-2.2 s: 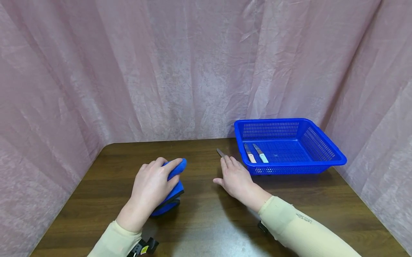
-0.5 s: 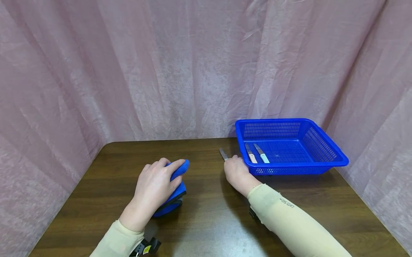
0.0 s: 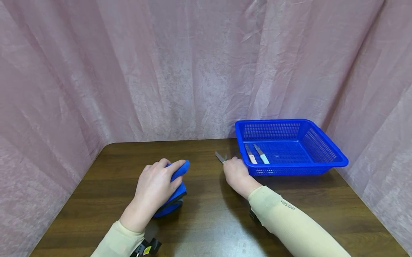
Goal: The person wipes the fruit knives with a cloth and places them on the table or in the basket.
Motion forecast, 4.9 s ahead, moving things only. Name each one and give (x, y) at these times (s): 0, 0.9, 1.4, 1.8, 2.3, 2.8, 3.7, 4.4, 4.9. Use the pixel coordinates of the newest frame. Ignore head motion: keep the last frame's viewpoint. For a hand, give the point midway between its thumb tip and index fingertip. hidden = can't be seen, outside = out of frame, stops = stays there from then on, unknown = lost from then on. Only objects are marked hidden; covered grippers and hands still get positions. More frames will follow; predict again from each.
blue cloth with black trim: (176, 190) (177, 188) (186, 184) (191, 185) (196, 186) (197, 189) (195, 189) (189, 186) (186, 185)
fruit knife with pale green handle: (224, 161) (220, 168) (221, 164) (219, 164) (217, 164) (214, 166) stops
left hand: (181, 167) (180, 163) (189, 159) (196, 160) (201, 161) (202, 164) (200, 164) (192, 161) (189, 159)

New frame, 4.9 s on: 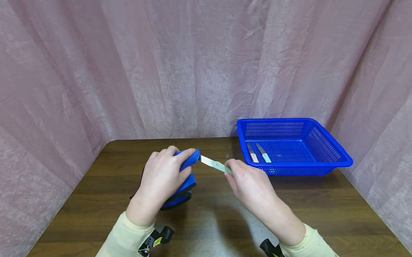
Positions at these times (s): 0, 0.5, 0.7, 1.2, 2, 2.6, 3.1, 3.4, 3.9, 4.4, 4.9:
blue cloth with black trim: (185, 183) (182, 181) (182, 180) (190, 184) (199, 191) (194, 188) (189, 185) (187, 184) (183, 181) (180, 178) (180, 178)
left hand: (189, 157) (185, 155) (185, 155) (194, 159) (205, 167) (199, 162) (193, 160) (191, 158) (185, 155) (182, 153) (182, 153)

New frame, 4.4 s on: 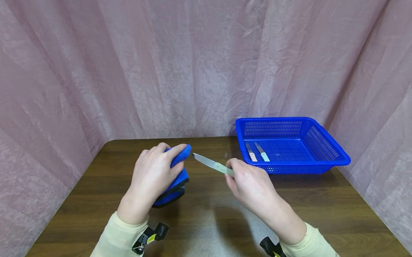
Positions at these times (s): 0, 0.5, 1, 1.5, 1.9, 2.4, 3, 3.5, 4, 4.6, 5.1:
blue cloth with black trim: (178, 178) (179, 178) (180, 178) (182, 180) (182, 180) (183, 181) (190, 185) (199, 191) (200, 193) (196, 189) (191, 185)
left hand: (181, 153) (181, 152) (182, 153) (185, 153) (185, 154) (186, 154) (196, 158) (207, 166) (208, 167) (202, 163) (195, 159)
right hand: (225, 172) (227, 172) (228, 172) (228, 168) (227, 166) (225, 163) (224, 166) stops

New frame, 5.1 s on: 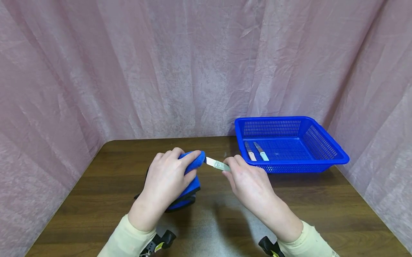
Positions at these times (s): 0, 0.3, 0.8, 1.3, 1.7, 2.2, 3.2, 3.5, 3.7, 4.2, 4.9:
blue cloth with black trim: (190, 185) (187, 183) (184, 181) (181, 180) (187, 182) (199, 191) (193, 186) (190, 184) (189, 183) (185, 181) (182, 178)
left hand: (194, 159) (191, 157) (187, 155) (184, 154) (192, 156) (207, 166) (198, 160) (195, 158) (193, 157) (189, 155) (184, 153)

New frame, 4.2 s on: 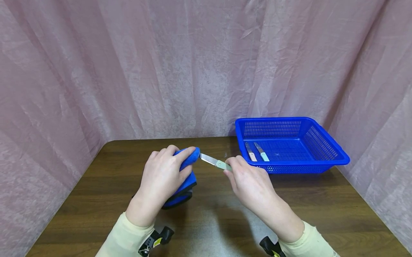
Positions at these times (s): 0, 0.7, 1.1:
fruit knife with pale green handle: (218, 163) (221, 160) (233, 156)
right hand: (224, 168) (226, 165) (239, 160)

